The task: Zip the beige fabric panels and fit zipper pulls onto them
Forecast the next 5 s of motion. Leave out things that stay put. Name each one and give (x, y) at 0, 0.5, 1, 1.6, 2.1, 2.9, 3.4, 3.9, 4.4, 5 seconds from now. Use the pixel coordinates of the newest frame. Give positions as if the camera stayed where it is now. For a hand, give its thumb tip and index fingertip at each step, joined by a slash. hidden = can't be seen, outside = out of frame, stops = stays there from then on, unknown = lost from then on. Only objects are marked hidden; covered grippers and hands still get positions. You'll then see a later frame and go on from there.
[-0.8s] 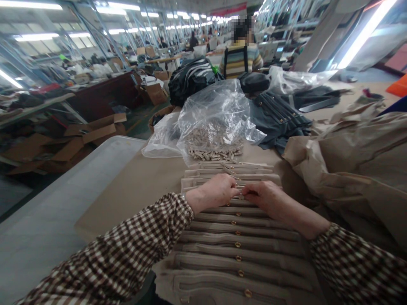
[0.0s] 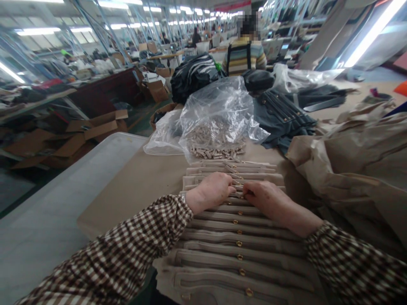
handful of beige zipper pulls: hidden (223, 193) hidden hidden (211, 197) hidden hidden hidden (217, 210) hidden
left hand: (235, 189)/(230, 192) (242, 167)/(241, 180) (229, 198)/(223, 204) (223, 198)/(219, 205) (223, 163)/(229, 184) (244, 199)/(237, 207) (234, 207)/(229, 215) (228, 204)/(223, 212) (234, 168)/(245, 190) (238, 179)/(235, 202)
right hand: (249, 193)/(248, 199) (225, 186)/(223, 190) (236, 197)/(234, 203) (235, 197)/(235, 206) (222, 196)/(216, 194) (244, 198)/(246, 203) (248, 210)/(245, 215) (247, 208)/(247, 214) (226, 200)/(219, 199) (240, 194)/(248, 194)

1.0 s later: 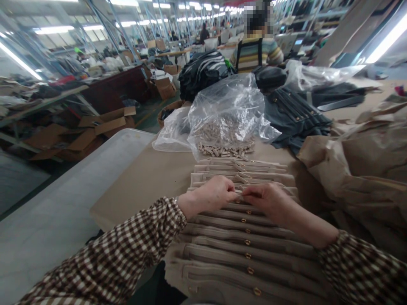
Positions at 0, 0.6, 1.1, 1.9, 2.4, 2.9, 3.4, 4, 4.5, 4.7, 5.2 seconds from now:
handful of beige zipper pulls: hidden hidden (219, 194) hidden hidden hidden (226, 208) hidden hidden hidden hidden
beige zipper pull: hidden hidden hidden hidden hidden hidden hidden (249, 198) (243, 211) stops
left hand: (238, 197)/(231, 202) (231, 196)/(227, 203) (233, 161)/(238, 182) (254, 198)/(246, 205) (243, 206)/(238, 214) (236, 202)/(231, 210) (245, 166)/(255, 189) (249, 178)/(244, 201) (243, 213)/(235, 223) (241, 212)/(233, 221) (239, 215)/(231, 218)
right hand: (245, 196)/(242, 201) (243, 196)/(243, 204) (232, 193)/(225, 191) (253, 197)/(256, 202) (256, 209)/(253, 214) (255, 207)/(255, 214) (236, 198)/(228, 196) (252, 192)/(259, 193) (249, 218)/(248, 225) stops

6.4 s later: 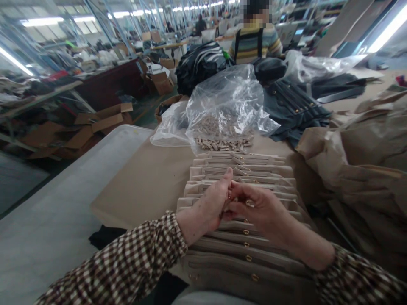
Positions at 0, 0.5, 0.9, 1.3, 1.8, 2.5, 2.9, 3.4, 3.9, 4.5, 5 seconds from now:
handful of beige zipper pulls: (227, 202) hidden hidden hidden (229, 207) hidden hidden hidden (221, 206) (238, 202) (238, 209)
beige zipper pull: hidden hidden hidden hidden hidden (251, 219) (246, 224) (243, 226) (238, 224) hidden hidden
beige zipper pull: hidden hidden hidden hidden hidden hidden hidden hidden hidden (242, 212) (248, 224)
left hand: (234, 168)/(242, 191) (248, 215)/(237, 226) (246, 217)/(236, 225) (240, 217)/(233, 224) (244, 173)/(249, 196) (257, 220)/(243, 231) (246, 225)/(239, 234) (243, 226)/(235, 231) (240, 173)/(239, 198) (227, 162)/(237, 187) (242, 174)/(245, 187)
right hand: (230, 202)/(231, 205) (254, 216)/(254, 227) (254, 218)/(254, 226) (252, 218)/(248, 222) (246, 206)/(239, 206) (256, 219)/(251, 218) (255, 226)/(246, 232) (255, 229)/(251, 236) (244, 222)/(245, 229) (239, 212)/(239, 207) (247, 217)/(241, 220)

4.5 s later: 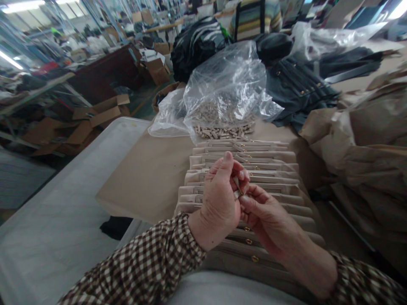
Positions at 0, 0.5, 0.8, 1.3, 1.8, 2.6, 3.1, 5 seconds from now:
beige zipper pull: (242, 197) (248, 209) (252, 215) (246, 221) (247, 224) hidden hidden (238, 227)
beige zipper pull: hidden hidden hidden hidden hidden hidden (252, 215) (235, 238)
left hand: (226, 146)/(237, 172) (242, 159)/(245, 173) (253, 216)/(248, 225) (246, 222)/(236, 227) (245, 225)/(237, 226) (251, 191)/(254, 189) (256, 220)/(256, 226) (218, 165)/(218, 171)
right hand: (239, 197)/(239, 193) (247, 202)/(241, 205) (258, 215)/(255, 218) (259, 227)/(251, 230) (259, 227)/(253, 231) (234, 220)/(229, 219) (254, 211)/(259, 220) unknown

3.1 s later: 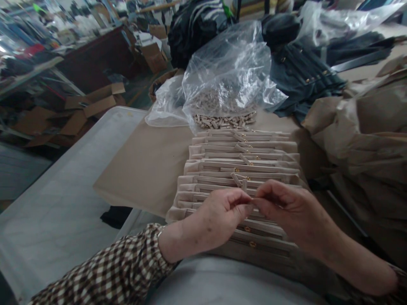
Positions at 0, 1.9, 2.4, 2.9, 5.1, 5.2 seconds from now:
black and yellow mallet: hidden hidden hidden hidden (314, 155) (292, 143)
beige zipper pull: (252, 202) (232, 223) stops
left hand: (256, 207)/(256, 213) (218, 154)/(218, 161) (220, 125)/(217, 125) (264, 174)/(255, 171) (266, 153)/(253, 137) (260, 151)/(250, 137)

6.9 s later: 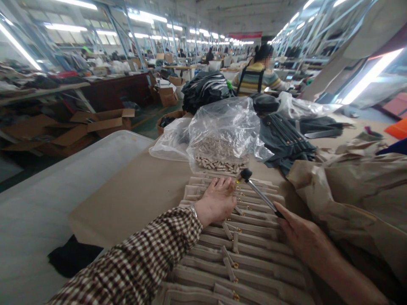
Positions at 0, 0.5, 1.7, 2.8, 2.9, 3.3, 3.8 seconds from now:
black and yellow mallet: (261, 194) (289, 206) (285, 223) (267, 226) (272, 227) (267, 235) (276, 231)
left hand: (235, 198)/(235, 183) (235, 198)/(234, 183) (236, 187)/(234, 173) (238, 215)/(237, 198) (239, 217)/(236, 197) (230, 240)/(225, 211) (238, 244)/(231, 210)
right hand: (281, 220)/(270, 206) (296, 239)/(289, 216) (308, 259)/(294, 238) (290, 260)/(277, 238) (295, 262)/(282, 239) (295, 276)/(278, 247) (298, 270)/(284, 243)

